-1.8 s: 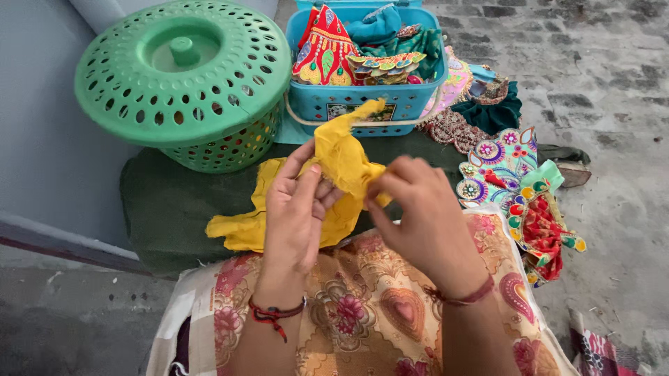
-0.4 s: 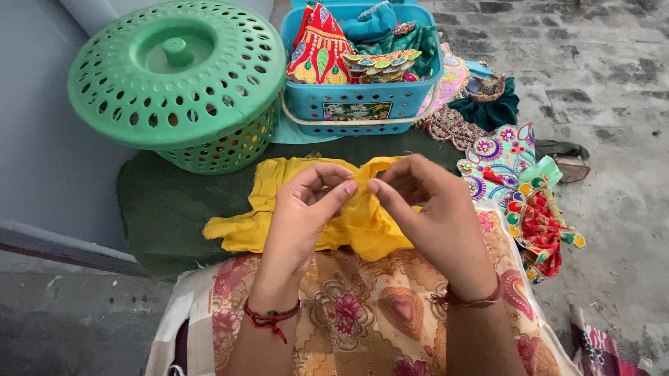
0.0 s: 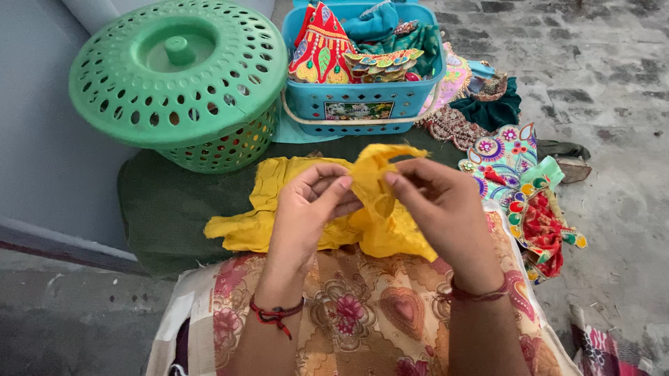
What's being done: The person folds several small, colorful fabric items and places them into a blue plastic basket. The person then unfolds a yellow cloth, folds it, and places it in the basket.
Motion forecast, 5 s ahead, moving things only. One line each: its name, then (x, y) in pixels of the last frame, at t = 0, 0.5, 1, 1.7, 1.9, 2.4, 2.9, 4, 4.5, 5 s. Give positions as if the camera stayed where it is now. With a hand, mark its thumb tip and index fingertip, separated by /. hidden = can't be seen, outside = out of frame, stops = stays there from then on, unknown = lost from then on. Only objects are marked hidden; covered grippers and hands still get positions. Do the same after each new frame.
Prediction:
yellow cloth: (361, 207) (353, 184) (355, 204) (369, 172) (372, 162) (368, 168) (359, 137) (377, 200) (381, 216) (376, 211)
left hand: (343, 179)/(348, 173) (276, 161)/(280, 154) (321, 196)/(286, 151) (233, 167)/(225, 146) (200, 167)/(188, 147) (178, 155)/(218, 126) (202, 164)/(197, 137) (197, 239)/(207, 218) (237, 224)/(209, 252) (149, 181)/(152, 198)
right hand: (392, 179)/(389, 177) (467, 143)/(452, 140) (399, 216)/(414, 165) (508, 155)/(503, 135) (527, 152)/(524, 143) (515, 142)/(478, 133) (580, 144)/(556, 114) (532, 217)/(514, 188) (531, 186)/(536, 210) (581, 157)/(583, 140)

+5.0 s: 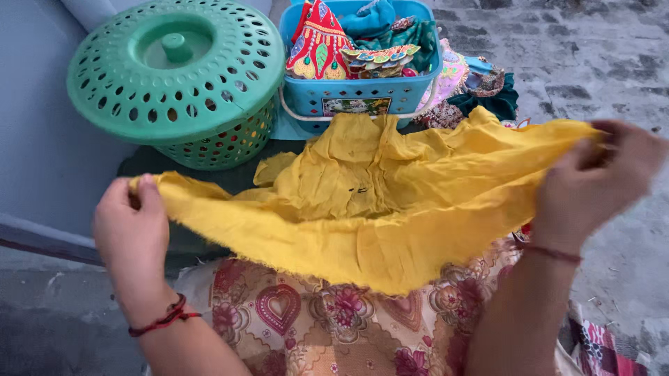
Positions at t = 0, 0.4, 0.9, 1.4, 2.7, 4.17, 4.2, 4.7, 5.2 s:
yellow cloth: (376, 209) (360, 218) (359, 217) (360, 216) (359, 217) (362, 217) stops
left hand: (151, 180)/(154, 196) (309, 179)/(299, 161) (314, 171)/(319, 178) (309, 160)/(312, 163) (333, 164)/(338, 168) (346, 193)/(360, 170) (346, 193)/(359, 169) (348, 181)/(353, 142) (363, 188)/(359, 141)
right hand: (581, 156)/(583, 139) (448, 173)/(442, 160) (416, 155)/(413, 154) (435, 163)/(443, 130) (383, 195)/(371, 175) (420, 169)/(406, 142) (424, 170)/(410, 139) (407, 167)/(409, 159) (391, 168)/(389, 163)

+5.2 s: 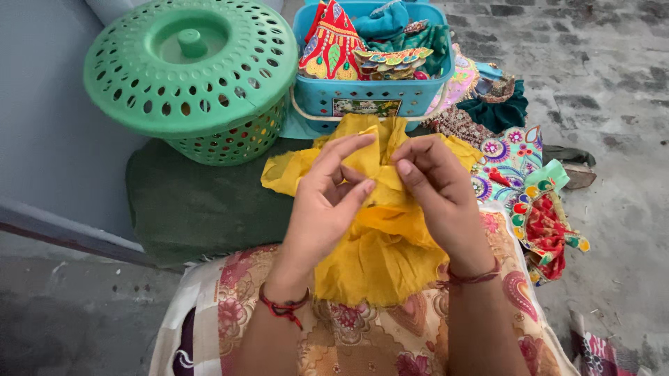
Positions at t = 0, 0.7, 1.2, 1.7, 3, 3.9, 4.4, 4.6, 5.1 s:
yellow cloth: (376, 214) (374, 214) (379, 215) (378, 217) (381, 209) (413, 153) (385, 204) (346, 290) (385, 151)
left hand: (373, 186)/(371, 137) (365, 188)/(362, 134) (376, 206)/(379, 146) (374, 223)/(379, 161) (377, 221)/(359, 207) (286, 181)/(283, 171) (149, 199)/(193, 159) (168, 228)/(201, 181) (152, 176)/(157, 125)
right hand: (403, 166)/(400, 161) (385, 180)/(388, 163) (400, 161)/(398, 157) (395, 167)/(395, 163) (413, 169)/(421, 159) (588, 147)/(601, 137) (591, 146)/(600, 138) (563, 146)/(566, 142) (648, 161)/(645, 156)

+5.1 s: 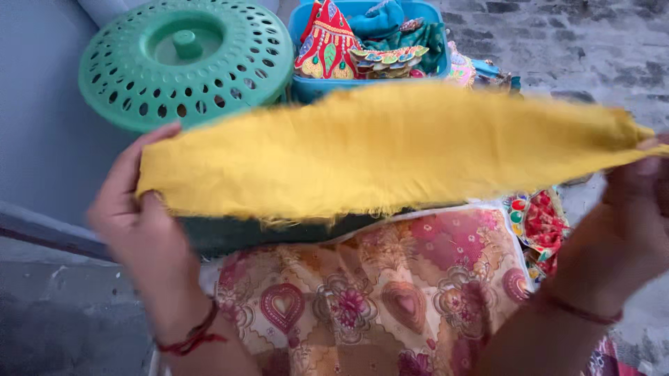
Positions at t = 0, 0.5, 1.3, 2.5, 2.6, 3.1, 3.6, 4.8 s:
yellow cloth: (382, 151) (377, 299) (380, 281) (345, 214) (344, 214) (346, 206) (350, 169) (363, 189)
left hand: (155, 178)/(160, 129) (185, 203)/(200, 185) (138, 279)/(164, 255) (275, 245)/(263, 238) (265, 222)/(256, 218) (282, 231)/(291, 204) (271, 184)/(264, 147) (278, 224)/(286, 213)
right hand: (635, 158)/(632, 153) (591, 196)/(594, 188) (584, 240)/(569, 219) (414, 260)/(405, 217) (412, 252)/(404, 216) (429, 229)/(422, 203) (489, 155)/(487, 139) (453, 173)/(457, 182)

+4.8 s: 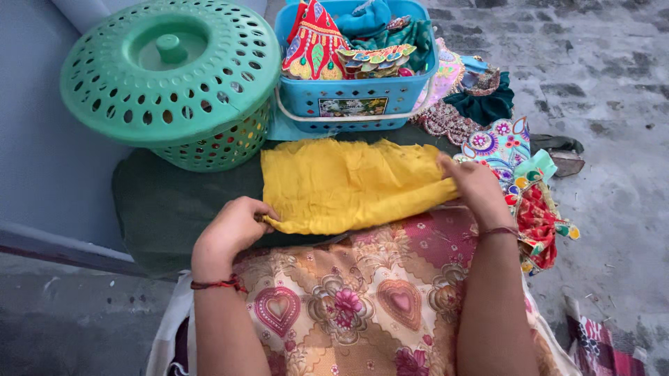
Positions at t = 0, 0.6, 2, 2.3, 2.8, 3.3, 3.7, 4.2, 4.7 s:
yellow cloth: (353, 188) (321, 177) (368, 185) (414, 169) (353, 181) (355, 221) (361, 218) (365, 198) (358, 179)
left hand: (267, 226)/(275, 214) (312, 203)/(327, 192) (318, 222)/(332, 186) (277, 186)/(290, 179) (312, 177)/(355, 178) (332, 200)/(343, 175) (325, 181)/(359, 175) (336, 199)/(348, 150) (321, 186)/(330, 136)
right hand: (443, 169)/(448, 178) (333, 194)/(341, 130) (411, 178)/(400, 160) (476, 137)/(470, 128) (352, 244)/(323, 207) (393, 259)/(352, 252) (365, 202)/(370, 185) (404, 146)/(422, 148) (410, 138)/(415, 163)

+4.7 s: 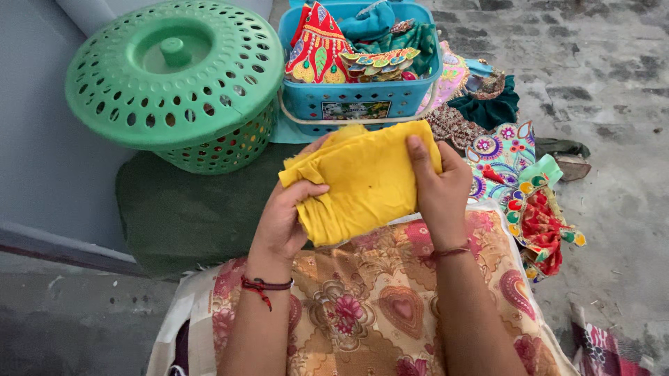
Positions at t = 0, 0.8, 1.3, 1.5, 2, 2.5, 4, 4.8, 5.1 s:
yellow cloth: (361, 183) (378, 151) (376, 137) (375, 133) (378, 143) (378, 163) (379, 168) (387, 160) (387, 159)
left hand: (323, 189)/(333, 139) (322, 164)/(316, 150) (311, 159)/(294, 151) (316, 161)/(303, 153) (283, 154)/(300, 153) (273, 155)/(300, 168) (305, 157)/(307, 157) (293, 159)/(308, 168) (320, 162)/(321, 164)
right hand: (413, 142)/(418, 167) (425, 144)/(418, 132) (431, 141)/(422, 133) (430, 139)/(418, 136) (438, 142)/(432, 132) (422, 149)/(416, 135) (425, 146)/(419, 137) (435, 142)/(428, 130) (434, 142)/(426, 132)

